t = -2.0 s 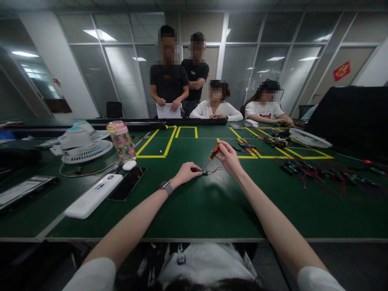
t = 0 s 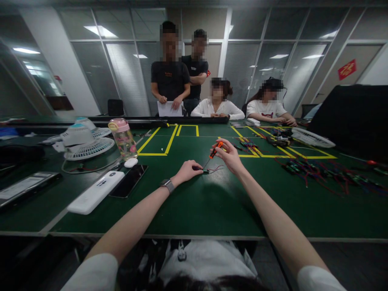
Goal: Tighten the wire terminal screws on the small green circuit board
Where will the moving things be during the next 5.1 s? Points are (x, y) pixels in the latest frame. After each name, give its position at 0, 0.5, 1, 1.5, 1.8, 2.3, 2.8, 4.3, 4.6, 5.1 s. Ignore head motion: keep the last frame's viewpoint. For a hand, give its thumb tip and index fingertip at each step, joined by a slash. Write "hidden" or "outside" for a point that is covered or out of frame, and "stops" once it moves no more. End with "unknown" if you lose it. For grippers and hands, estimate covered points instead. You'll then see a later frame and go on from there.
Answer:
orange and black screwdriver: (213, 153) (222, 155) (223, 157) (222, 154) (222, 154) (221, 154) (216, 154) (208, 154) stops
right hand: (216, 148)/(217, 142) (220, 149)/(224, 148) (221, 150)/(226, 150) (222, 148)/(225, 146) (222, 146)/(226, 145) (221, 147)/(224, 145) (217, 145)/(219, 141) (209, 144)/(207, 144) (212, 142)/(207, 141) (216, 141)/(212, 141)

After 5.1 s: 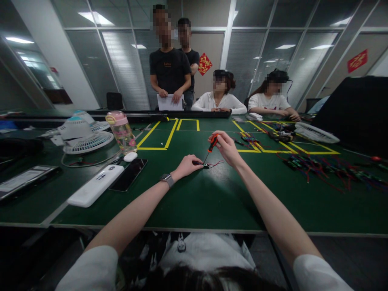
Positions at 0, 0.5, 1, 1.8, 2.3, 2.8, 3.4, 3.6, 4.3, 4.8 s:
right hand: (217, 135)/(213, 135) (218, 136)/(215, 135) (218, 136)/(215, 134) (214, 136)/(212, 137) (213, 136)/(209, 136) (214, 136)/(210, 134) (208, 138)/(209, 135) (210, 138)/(208, 135) (210, 137)/(210, 135) (215, 134)/(213, 135)

